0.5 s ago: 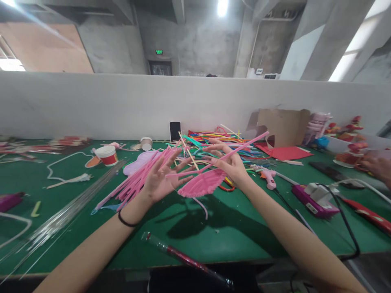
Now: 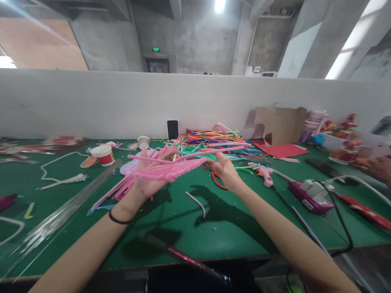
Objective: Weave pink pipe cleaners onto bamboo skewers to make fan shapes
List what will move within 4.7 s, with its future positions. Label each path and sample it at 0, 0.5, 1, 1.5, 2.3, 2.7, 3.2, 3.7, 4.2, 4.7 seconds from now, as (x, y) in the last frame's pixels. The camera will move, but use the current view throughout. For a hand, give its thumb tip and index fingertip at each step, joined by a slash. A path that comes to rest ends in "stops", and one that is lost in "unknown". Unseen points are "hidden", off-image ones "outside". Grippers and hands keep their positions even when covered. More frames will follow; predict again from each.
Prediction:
pink pipe-cleaner fan on a bamboo skewer: (166, 170) (132, 164) (174, 184) (180, 186) (190, 185) (188, 180) (190, 175) (192, 178) (188, 168) (190, 169)
left hand: (148, 148)/(172, 147) (134, 147)/(160, 142) (141, 145)/(171, 144) (178, 162)/(178, 158) (188, 177)/(186, 176) (185, 172)/(185, 170) (185, 171)/(187, 168) (189, 177)/(186, 179) (185, 171)/(182, 174) (186, 172)/(184, 175)
right hand: (213, 163)/(202, 152) (197, 173)/(195, 167) (194, 188)/(188, 173) (193, 178)/(192, 175) (199, 171)/(197, 168) (192, 180)/(190, 180) (196, 175)/(192, 176) (197, 173)/(194, 176) (187, 189)/(189, 192) (179, 191)/(182, 197)

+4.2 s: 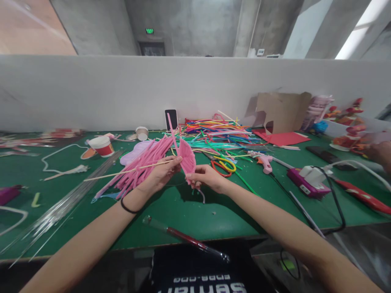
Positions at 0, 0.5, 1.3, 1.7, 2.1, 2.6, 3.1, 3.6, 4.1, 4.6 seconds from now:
pink pipe-cleaner fan on a bamboo skewer: (187, 157) (188, 157) (190, 157) (191, 157) (190, 157) (185, 153) (182, 152) (177, 148) (179, 149) (183, 154)
left hand: (183, 160)/(181, 163) (185, 161)/(182, 164) (186, 160)/(183, 164) (186, 159)/(183, 162) (185, 158)/(184, 163) (179, 154)/(179, 157) (180, 155)/(179, 160) (174, 150)/(174, 156) (177, 154)/(174, 159) (183, 161)/(178, 166)
right hand: (186, 176)/(188, 180) (178, 179)/(182, 184) (177, 178)/(180, 182) (176, 178)/(179, 181) (176, 181)/(179, 183) (187, 171)/(187, 172) (191, 165)/(192, 168) (192, 164)/(192, 169) (191, 164)/(194, 171) (188, 168)/(194, 174)

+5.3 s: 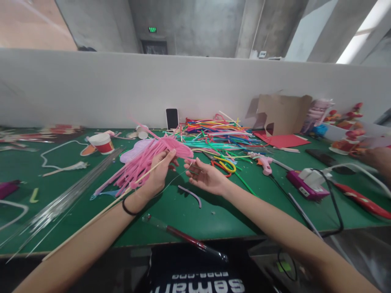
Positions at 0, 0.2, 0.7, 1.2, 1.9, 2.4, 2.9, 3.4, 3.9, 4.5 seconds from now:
right hand: (194, 159)/(188, 161) (195, 160)/(189, 160) (196, 158)/(191, 161) (195, 159)/(191, 162) (193, 161)/(191, 167) (189, 163)/(189, 170) (191, 164)/(191, 168) (189, 168)/(191, 171) (189, 168)/(188, 171) (194, 160)/(189, 168)

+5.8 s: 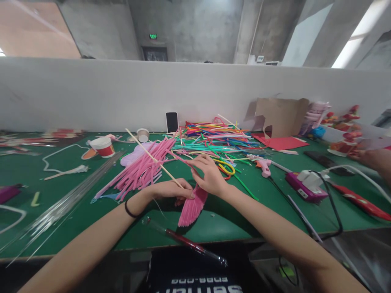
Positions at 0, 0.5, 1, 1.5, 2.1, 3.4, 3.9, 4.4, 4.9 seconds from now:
pink pipe-cleaner fan on a bamboo skewer: (192, 207) (192, 205) (187, 189) (187, 184) (185, 182) (177, 181) (168, 157) (178, 130) (181, 124)
right hand: (193, 170)/(183, 162) (199, 162)/(192, 158) (193, 169)/(198, 169) (198, 167)/(198, 169) (201, 165)/(201, 167) (191, 162)/(190, 161) (214, 129)/(210, 129) (194, 113)/(192, 108) (194, 115)/(193, 114)

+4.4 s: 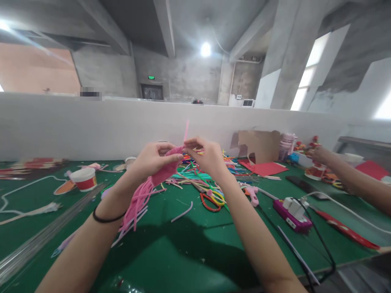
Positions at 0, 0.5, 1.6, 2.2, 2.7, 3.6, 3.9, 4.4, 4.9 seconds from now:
pink pipe-cleaner fan on a bamboo skewer: (169, 165) (172, 160) (176, 158) (178, 165) (178, 167) (180, 164) (180, 163) (185, 167) (187, 165)
left hand: (186, 157)/(183, 155) (187, 159)/(185, 157) (182, 164)/(179, 169) (184, 170)/(185, 166) (185, 168)/(185, 166) (177, 157)/(174, 169) (176, 162)/(173, 170) (181, 170)/(179, 173) (177, 167)/(175, 170)
right hand: (183, 149)/(182, 145) (184, 151)/(183, 150) (189, 147)/(188, 150) (188, 156)/(190, 157) (191, 155)/(191, 155) (187, 163)/(192, 168) (187, 162)/(190, 166) stops

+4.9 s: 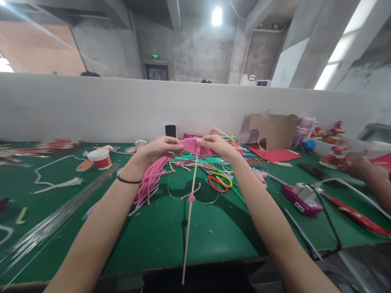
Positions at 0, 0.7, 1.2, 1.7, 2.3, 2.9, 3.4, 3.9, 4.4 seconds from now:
pink pipe-cleaner fan on a bamboo skewer: (195, 146) (195, 149) (196, 149) (196, 151) (194, 152) (187, 147) (185, 148) (186, 150) (169, 140)
left hand: (185, 149)/(183, 152) (187, 152)/(184, 152) (188, 151)/(184, 154) (187, 154)/(185, 157) (191, 153)/(194, 151) (185, 143)/(182, 143) (188, 149)/(185, 149) (188, 151)/(186, 150) (177, 137)/(173, 137)
right hand: (195, 141)/(197, 148) (194, 144)/(199, 150) (194, 144)/(200, 150) (193, 145)/(197, 151) (191, 147)/(196, 152) (198, 147)/(201, 153) (200, 147)/(202, 157) (199, 149)/(202, 156) (204, 130)/(203, 138)

